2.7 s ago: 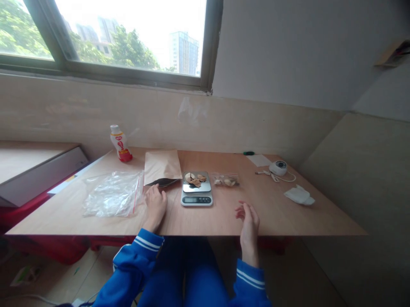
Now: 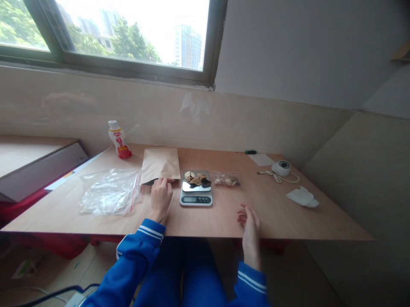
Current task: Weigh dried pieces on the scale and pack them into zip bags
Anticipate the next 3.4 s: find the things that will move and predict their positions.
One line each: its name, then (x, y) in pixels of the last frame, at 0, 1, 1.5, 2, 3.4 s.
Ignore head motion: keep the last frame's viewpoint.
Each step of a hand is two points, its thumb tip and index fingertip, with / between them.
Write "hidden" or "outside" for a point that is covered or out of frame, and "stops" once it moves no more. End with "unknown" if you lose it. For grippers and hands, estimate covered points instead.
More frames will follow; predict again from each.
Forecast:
round black dried slice: hidden (179, 182) (187, 185) stops
left hand: (168, 184)/(173, 182) (178, 190)/(183, 187) (186, 191)/(191, 184) (179, 190)/(185, 181) (166, 188)/(166, 184)

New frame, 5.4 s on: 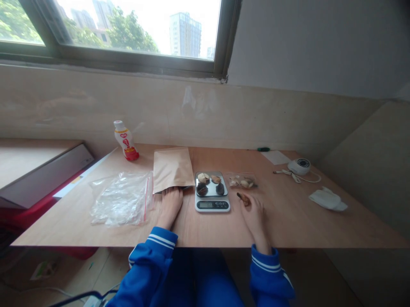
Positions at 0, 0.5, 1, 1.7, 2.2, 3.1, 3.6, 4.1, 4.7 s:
clear zip bag with red seal: hidden hidden hidden hidden hidden hidden (128, 196) (128, 197) (187, 195)
tan dried slice with dark edge: hidden hidden hidden hidden (180, 188) (210, 185) stops
left hand: (177, 192)/(180, 190) (180, 184)/(181, 180) unknown
right hand: (242, 201)/(242, 196) (242, 201)/(242, 195) (242, 201)/(242, 196) (242, 202)/(241, 196) (242, 201)/(241, 196) (243, 202)/(240, 197) (243, 201)/(240, 196) (242, 202)/(240, 196) (200, 211)/(196, 200)

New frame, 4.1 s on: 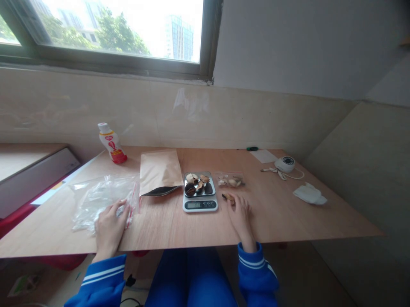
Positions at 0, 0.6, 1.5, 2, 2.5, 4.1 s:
clear zip bag with red seal: (114, 201) (170, 196) (171, 202) (177, 207) (176, 209) (168, 210)
round black dried slice: (190, 190) (190, 190) (190, 190) (190, 190) hidden (167, 208)
dark oval dried slice: (208, 188) (208, 188) hidden hidden hidden (170, 216)
tan dried slice with dark edge: (199, 186) (199, 186) (200, 188) (203, 185) (184, 198) hidden
left hand: (127, 206)/(126, 203) (169, 208)/(168, 200) (163, 201)/(163, 204) (166, 203)/(166, 205) (166, 206)/(166, 207) (154, 207)/(154, 210)
right hand: (230, 200)/(228, 195) (183, 211)/(181, 201) (204, 192)/(198, 185) (205, 189)/(198, 183) (179, 201)/(176, 187) (192, 183)/(190, 175)

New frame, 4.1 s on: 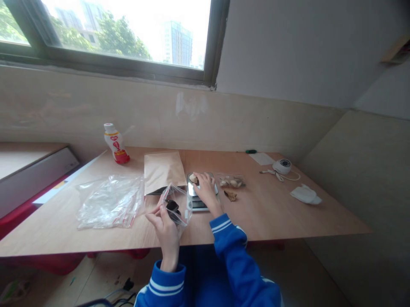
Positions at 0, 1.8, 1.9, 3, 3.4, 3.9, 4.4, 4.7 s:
clear zip bag with red seal: (175, 208) hidden (173, 209) (202, 220) (205, 214) (207, 223) stops
round cream dried slice: (193, 178) (178, 205) (175, 204) (193, 218) (200, 214) (204, 220) stops
small round brown dried slice: hidden hidden (165, 205) hidden hidden (190, 231) (192, 231) (193, 230)
round black dried slice: (172, 207) hidden (175, 209) (190, 221) (194, 219) (198, 218) stops
dark oval dried slice: (174, 215) hidden hidden (206, 227) (207, 219) (215, 226) (217, 226) (218, 224)
right hand: (195, 183)/(193, 175) (181, 194)/(178, 187) (190, 198)/(187, 190) (225, 212)/(222, 212) (227, 206)/(219, 202) (234, 205)/(226, 202) (236, 207)/(230, 202) (236, 206)/(231, 203)

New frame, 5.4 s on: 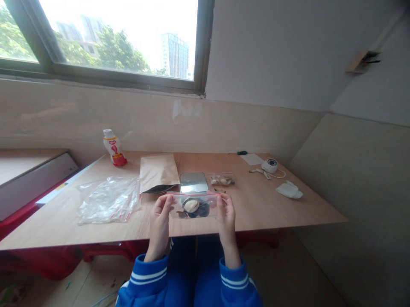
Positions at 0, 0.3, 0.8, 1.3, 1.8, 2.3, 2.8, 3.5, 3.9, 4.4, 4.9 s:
clear zip bag with red seal: (194, 206) (194, 207) (194, 210) (196, 206) (195, 210) (195, 213) (195, 211) (196, 214) (195, 217) (196, 216) (198, 221)
round cream dried slice: (192, 206) (189, 207) (189, 210) (193, 208) (192, 211) (192, 212) (192, 211) (192, 213) (192, 215) (192, 215) (195, 217)
round black dried slice: (190, 209) (190, 212) (190, 214) (193, 213) (192, 216) (192, 218) (192, 218) (192, 220) (193, 223) (193, 223) hidden
dark oval dried slice: (203, 210) (202, 211) (202, 213) (206, 210) (204, 213) (205, 216) (204, 214) (205, 217) (204, 219) (204, 219) (207, 224)
left hand: (171, 197)/(173, 198) (175, 199)/(175, 198) (175, 200)/(175, 201) (180, 201)/(181, 198) (182, 203)/(181, 203) (182, 205)/(180, 205) (182, 206)/(181, 200) (186, 206)/(185, 206) (189, 208)/(189, 207) (190, 208)/(188, 208) (194, 213)/(194, 211)
right hand: (218, 197)/(215, 196) (216, 198)/(215, 195) (215, 199)/(213, 199) (216, 199)/(216, 197) (213, 201)/(211, 200) (214, 201)/(212, 202) (211, 202)/(209, 196) (210, 203)/(208, 203) (206, 206)/(204, 204) (207, 205)/(206, 207) (206, 210)/(205, 212)

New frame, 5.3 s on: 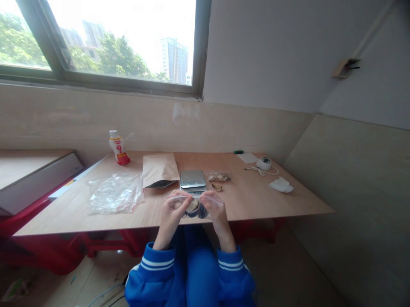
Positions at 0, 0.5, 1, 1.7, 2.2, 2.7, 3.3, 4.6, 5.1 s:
clear zip bag with red seal: (196, 206) (192, 204) (190, 202) (181, 204) (183, 198) (219, 174) stops
long orange-brown dried slice: (217, 187) (217, 187) (217, 187) (217, 187) (217, 187) (217, 187) (213, 185) (196, 178) (196, 178)
round cream dried slice: (193, 206) (190, 207) (184, 206) (177, 206) (182, 200) (200, 186) (217, 173) hidden hidden
round black dried slice: hidden hidden hidden (177, 210) (182, 202) hidden hidden hidden hidden
dark oval dried slice: (202, 211) (198, 210) (195, 208) (190, 207) (191, 197) hidden hidden hidden hidden
left hand: (191, 198)/(191, 199) (190, 199)/(190, 199) (187, 197)/(187, 197) (168, 191)/(175, 201) (158, 188)/(171, 189) (155, 195)/(163, 197) (155, 194)/(161, 195) (166, 183)/(167, 185) unknown
right hand: (202, 198)/(201, 198) (193, 196)/(193, 198) (191, 194)/(190, 197) (195, 190)/(192, 193) (197, 197)/(198, 193) (229, 169)/(232, 170) (215, 186)/(209, 181) (219, 180)/(214, 174) (220, 181)/(215, 174)

